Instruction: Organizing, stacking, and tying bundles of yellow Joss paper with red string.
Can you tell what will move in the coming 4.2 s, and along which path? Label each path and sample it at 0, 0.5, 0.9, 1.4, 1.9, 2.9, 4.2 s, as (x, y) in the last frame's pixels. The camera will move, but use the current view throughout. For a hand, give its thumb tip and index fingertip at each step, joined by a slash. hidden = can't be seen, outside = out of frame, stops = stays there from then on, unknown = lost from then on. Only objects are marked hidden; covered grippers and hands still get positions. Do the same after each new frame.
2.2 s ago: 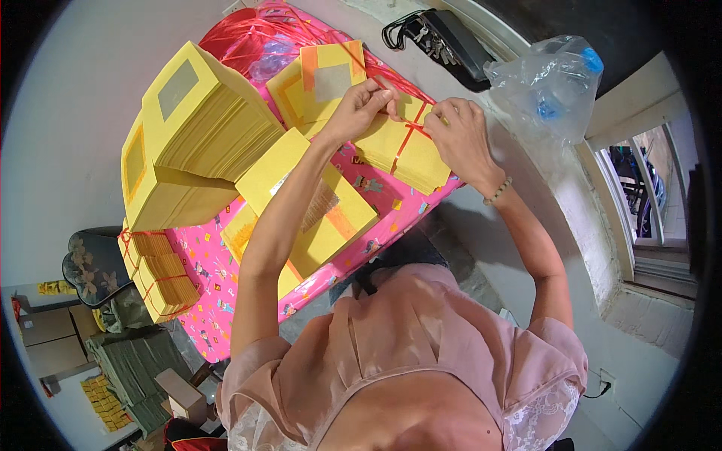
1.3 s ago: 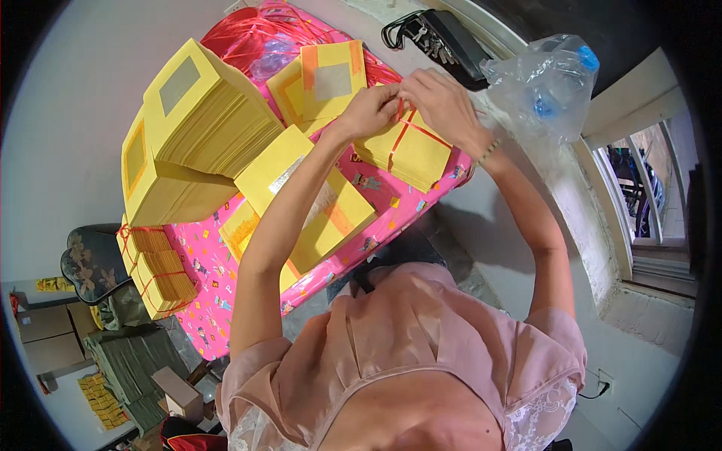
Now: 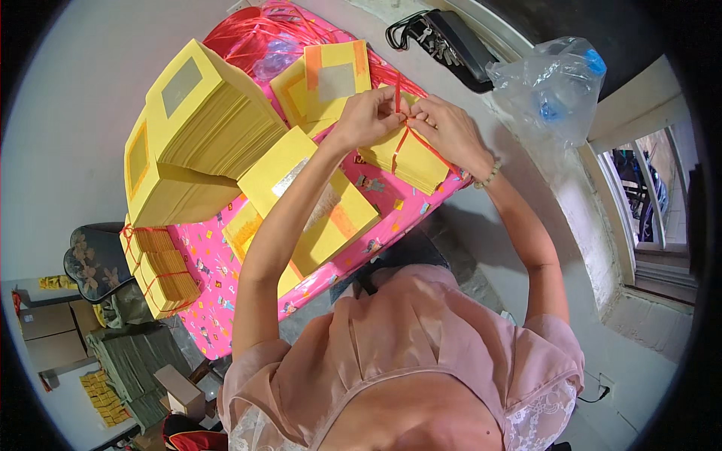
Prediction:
tied bundle of yellow joss paper: (407, 147) (407, 147) (407, 147) (407, 147) (407, 147) (407, 147) (417, 135)
red string: (406, 121) (404, 125) (406, 119) (407, 120) (405, 116) (407, 115) (416, 135)
left hand: (401, 119)/(400, 114) (395, 113)/(400, 108) (396, 113)/(401, 108) (395, 115)/(397, 108) (388, 119)/(381, 114) (382, 116)/(378, 106) (401, 119)/(387, 111)
right hand: (413, 122)/(417, 113) (414, 120)/(415, 115) (410, 102)/(405, 96) (409, 108)/(410, 103) (417, 113)/(425, 107) (419, 108)/(421, 103) (457, 125)/(458, 113)

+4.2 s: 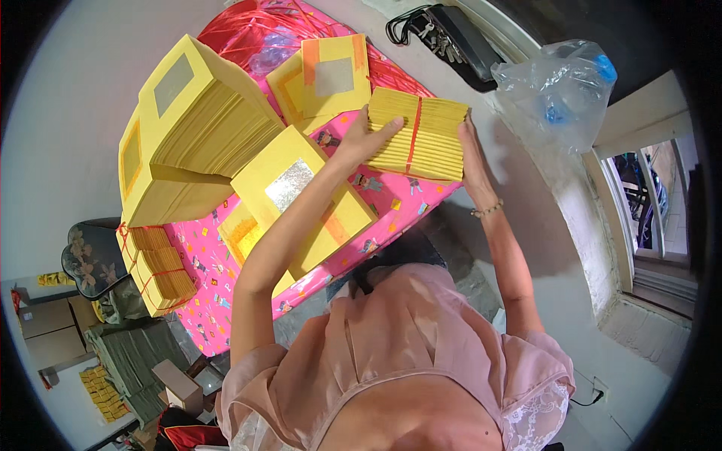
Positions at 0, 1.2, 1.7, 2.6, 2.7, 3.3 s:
tied bundle of yellow joss paper: (416, 134) (417, 133) (417, 134) (431, 131) (431, 131) (416, 122)
red string: (415, 133) (415, 135) (413, 135) (426, 166) (426, 167) (412, 119)
left hand: (400, 117)/(385, 107) (401, 116)/(389, 106) (401, 118)/(388, 113) (395, 107)/(405, 119) (396, 107)/(407, 120) (354, 94)/(365, 103)
right hand: (457, 123)/(458, 111) (445, 126)/(462, 110) (440, 153)/(455, 126) (471, 143)/(480, 117) (472, 147)/(482, 119) (445, 130)/(464, 97)

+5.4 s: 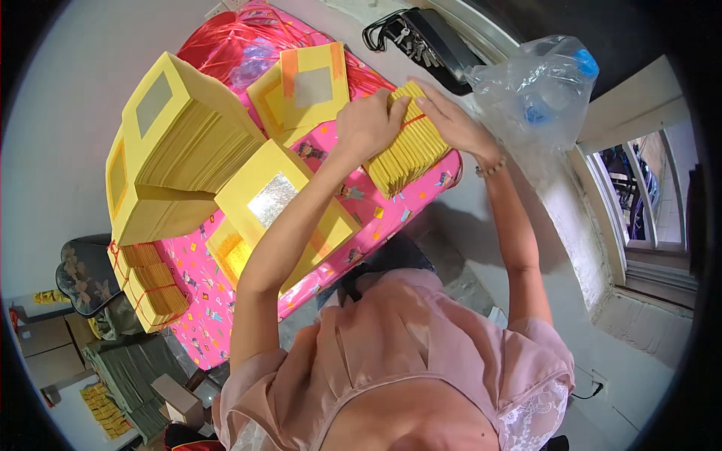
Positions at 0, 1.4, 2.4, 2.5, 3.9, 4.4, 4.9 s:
tied bundle of yellow joss paper: (407, 141) (403, 140) (390, 142) (390, 142) (392, 141) (343, 136) (186, 305)
red string: (415, 118) (396, 128) (389, 132) (389, 132) (386, 133) (335, 132) (182, 290)
left hand: (411, 104)/(386, 108) (344, 123)/(356, 139) (365, 144)/(346, 129) (362, 138)/(340, 125) (388, 142)/(359, 136) (337, 144)/(295, 117) (194, 312)/(202, 286)
right hand: (426, 97)/(419, 80) (448, 111)/(426, 113) (436, 128)/(428, 111) (429, 120)/(422, 107) (449, 154)/(435, 149) (440, 144)/(426, 125) (254, 301)/(222, 287)

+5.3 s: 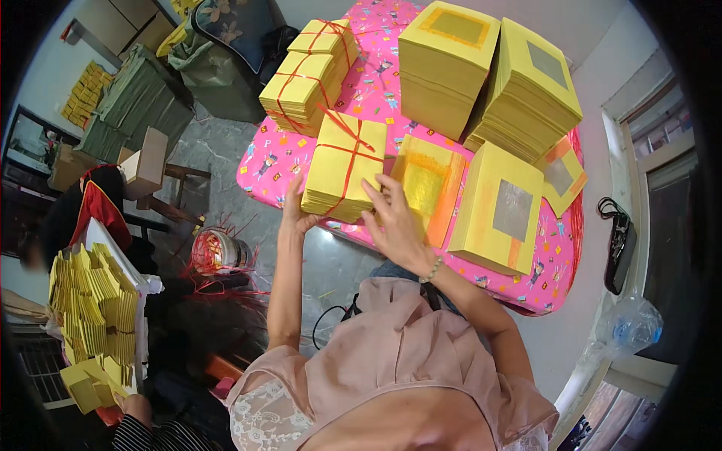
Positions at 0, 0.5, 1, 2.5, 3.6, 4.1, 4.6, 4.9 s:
tied bundle of yellow joss paper: (345, 167) (320, 148) (360, 97) (368, 73) stops
red string: (354, 150) (321, 132) (363, 81) (362, 67) stops
yellow joss paper sheets with silver foil: (504, 209) (504, 209) (504, 209) (502, 206) (511, 192) (508, 179) (504, 181) (501, 184)
left hand: (301, 173)/(330, 171) (321, 178)/(298, 179) (370, 115)/(332, 125) (475, 264)/(486, 245) (491, 235)/(508, 210) (506, 235)/(523, 196) stops
right hand: (365, 216)/(365, 182) (365, 235)/(367, 197) (388, 277)/(385, 251) (513, 275)/(520, 261) (537, 235)/(540, 234) (536, 167)/(537, 168) (518, 160)/(517, 156) (509, 162)/(509, 158)

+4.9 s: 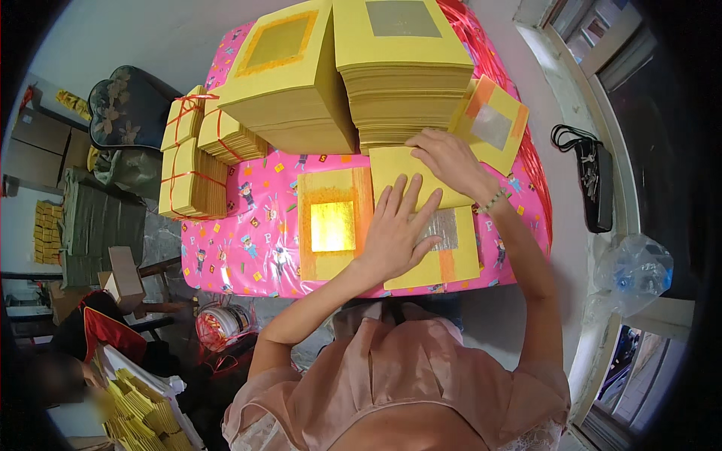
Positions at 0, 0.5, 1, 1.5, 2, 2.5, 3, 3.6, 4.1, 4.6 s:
yellow joss paper sheets with silver foil: (419, 177) (420, 178) (420, 177) (419, 176) (419, 176) (418, 175) (423, 165) (504, 171) (498, 210) (505, 222)
yellow joss paper sheets with silver foil: (438, 231) (438, 231) (438, 231) (438, 231) (438, 231) (438, 231) (438, 231) (438, 231) (433, 218) (429, 217)
left hand: (436, 239)/(439, 191) (437, 237)/(439, 193) (434, 239)/(436, 197) (434, 239)/(434, 198) (421, 242)/(426, 200) (420, 234)/(423, 193) (399, 186)/(418, 161) (420, 209)/(446, 183) (424, 284)/(428, 256) (422, 279)/(422, 261)
right hand: (415, 152)/(414, 144) (417, 154)/(414, 146) (443, 226)/(440, 195) (442, 251)/(444, 200) (446, 254)/(440, 206) (450, 225)/(443, 194) (450, 196)/(449, 176) (534, 197)/(530, 182) (521, 225)/(532, 212) (469, 277)/(470, 258)

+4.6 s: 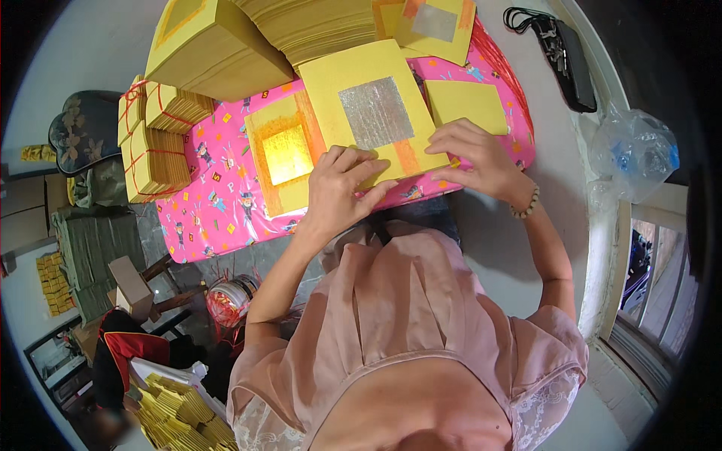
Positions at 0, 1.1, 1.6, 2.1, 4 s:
yellow joss paper sheets with silver foil: (372, 112) (371, 110) (365, 104) (355, 74) (355, 75)
left hand: (387, 183)/(382, 163) (385, 171)/(381, 163) (383, 166)/(380, 153) (396, 151)/(381, 96) (388, 134)/(377, 88)
right hand: (441, 171)/(435, 149) (435, 156)/(438, 151) (427, 154)/(421, 135) (391, 54)/(389, 42) (392, 112)/(380, 84)

